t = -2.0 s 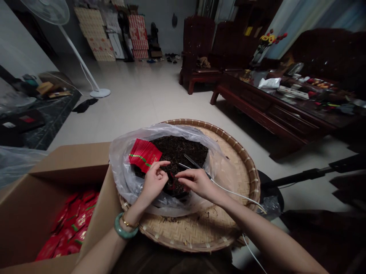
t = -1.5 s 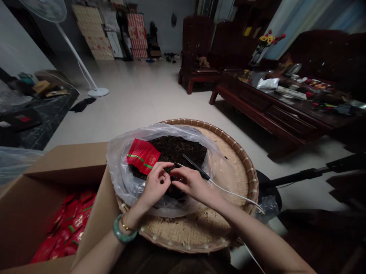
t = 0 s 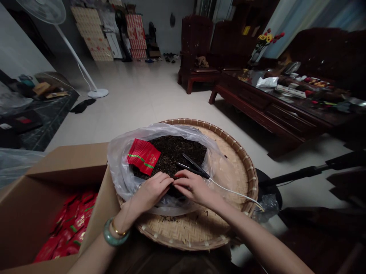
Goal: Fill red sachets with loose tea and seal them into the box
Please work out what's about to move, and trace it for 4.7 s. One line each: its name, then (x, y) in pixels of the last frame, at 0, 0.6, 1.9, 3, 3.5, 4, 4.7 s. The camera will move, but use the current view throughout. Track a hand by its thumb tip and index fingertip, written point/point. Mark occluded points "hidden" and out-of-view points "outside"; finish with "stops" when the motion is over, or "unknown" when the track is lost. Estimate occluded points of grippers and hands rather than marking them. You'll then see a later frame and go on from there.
left hand: (170, 187)/(175, 184) (170, 198)/(171, 167) (174, 190)/(175, 185) (175, 188)/(174, 183) (175, 189)/(174, 182) (170, 188)/(173, 182) (174, 180)/(173, 181)
right hand: (177, 187)/(173, 187) (182, 185)/(174, 185) (183, 184)/(183, 188) (188, 174)/(183, 166) (181, 180)/(177, 183) (179, 194)/(172, 179) (175, 178)/(173, 176)

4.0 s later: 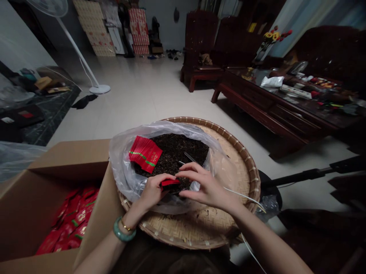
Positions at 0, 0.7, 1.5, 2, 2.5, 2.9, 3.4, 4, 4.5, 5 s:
red tea sachet: (170, 183) (171, 183) (172, 189) (173, 184) (173, 174) (173, 174) (174, 178) (172, 173) (171, 173) (175, 179)
left hand: (171, 187)/(175, 180) (175, 179)/(174, 180) (175, 197)/(178, 190) (178, 184)/(177, 182) (176, 165)/(176, 168) (174, 164)/(173, 164) (185, 180)/(182, 175) (182, 171)/(178, 170) (180, 171)/(177, 169) (185, 181)/(180, 179)
right hand: (182, 193)/(175, 178) (177, 176)/(174, 175) (181, 193)/(182, 194) (181, 179)/(183, 182) (177, 167)/(180, 169) (176, 164)/(177, 164) (169, 166)/(173, 166) (183, 163)/(184, 155) (194, 163)/(194, 151) (184, 167)/(178, 161)

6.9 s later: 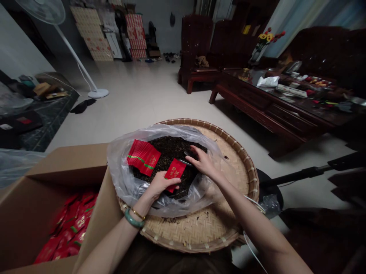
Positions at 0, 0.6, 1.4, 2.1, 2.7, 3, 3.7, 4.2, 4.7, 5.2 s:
red tea sachet: (174, 174) (174, 173) (172, 174) (171, 176) (172, 173) (173, 178) hidden hidden (115, 239) hidden
red tea sachet: hidden hidden hidden hidden hidden hidden (141, 154) (162, 156) (167, 164) (169, 170)
black handheld heat sealer: (192, 161) (191, 161) (182, 161) (180, 161) (191, 159) hidden hidden hidden hidden hidden
left hand: (182, 179)/(178, 178) (181, 178)/(177, 177) (181, 177)/(176, 176) (167, 163)/(179, 170) (167, 165)/(178, 170) (170, 167)/(181, 173) (159, 170)/(157, 159) (158, 165)/(155, 151) (101, 181)/(98, 177) (138, 223)/(141, 215)
right hand: (187, 157)/(188, 147) (186, 156)/(186, 152) (182, 167)/(180, 162) (183, 165)/(181, 163) (187, 154)/(190, 147) (171, 159)/(176, 163) (154, 147)/(151, 140) (173, 163)/(174, 151) (174, 160)/(174, 158) (174, 162)/(173, 156)

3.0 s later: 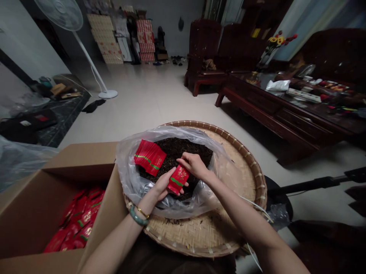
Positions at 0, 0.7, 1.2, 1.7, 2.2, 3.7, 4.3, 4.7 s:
red tea sachet: (178, 180) hidden hidden (122, 234) hidden hidden hidden hidden
red tea sachet: hidden (148, 154) (169, 157) (173, 165) (174, 171) (173, 172) (175, 172) (175, 175)
left hand: (176, 168)/(186, 175) (164, 170)/(163, 160) (164, 165)/(161, 151) (110, 178)/(108, 174) (142, 222)/(145, 214) (172, 173)/(171, 168) (166, 167)/(169, 165) (174, 177)/(170, 161)
right hand: (177, 160)/(182, 164) (163, 148)/(161, 141) (179, 165)/(180, 152) (180, 161)/(179, 160) (180, 164)/(178, 158) (183, 169)/(180, 169) (177, 177)/(170, 172) (181, 167)/(171, 176)

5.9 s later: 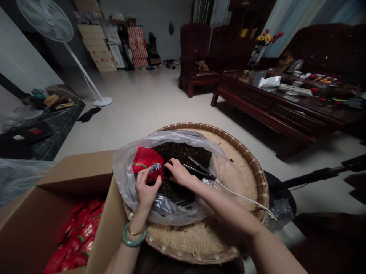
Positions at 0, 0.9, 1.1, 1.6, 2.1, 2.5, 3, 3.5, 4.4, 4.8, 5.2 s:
red tea sachet: (154, 173) (152, 174) (154, 174) (154, 175) (159, 176) (164, 178) stops
handful of loose tea leaves: hidden (178, 176) (178, 174) (181, 176) (185, 170) (185, 168) (179, 167) (176, 168) (171, 169) stops
left hand: (158, 175)/(153, 167) (157, 176)/(152, 168) (158, 176)/(153, 168) (159, 176)/(153, 167) (164, 179)/(157, 165) (166, 177)/(169, 171) (166, 171)/(167, 171) (164, 172)/(166, 166) (165, 171)/(164, 164) (162, 170)/(163, 164) (161, 170)/(160, 161)
right hand: (172, 175)/(164, 169) (182, 165)/(175, 166) (180, 166)/(174, 167) (183, 166)/(177, 168) (187, 159)/(178, 165) (187, 155)/(180, 162) (174, 161)/(172, 162) (169, 161)/(168, 163) (176, 175)/(166, 172) (175, 173)/(166, 173) (171, 171)/(164, 170)

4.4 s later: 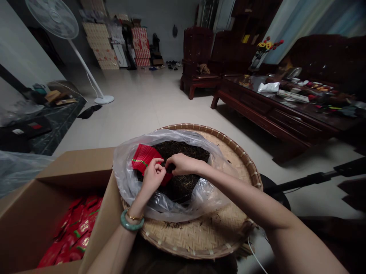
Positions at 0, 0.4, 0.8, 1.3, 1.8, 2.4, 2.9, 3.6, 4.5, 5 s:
red tea sachet: (165, 175) (164, 175) (164, 175) (163, 175) (162, 176) (162, 176) (166, 178) (168, 178) (169, 180) (171, 181)
right hand: (174, 172)/(166, 170) (174, 171)/(165, 170) (170, 169)/(164, 167) (168, 171)/(162, 166) (167, 172)/(163, 165) (163, 180)/(164, 178) (172, 175)/(167, 174) (175, 174)/(171, 172) (175, 172)/(171, 171) (177, 176)/(173, 176)

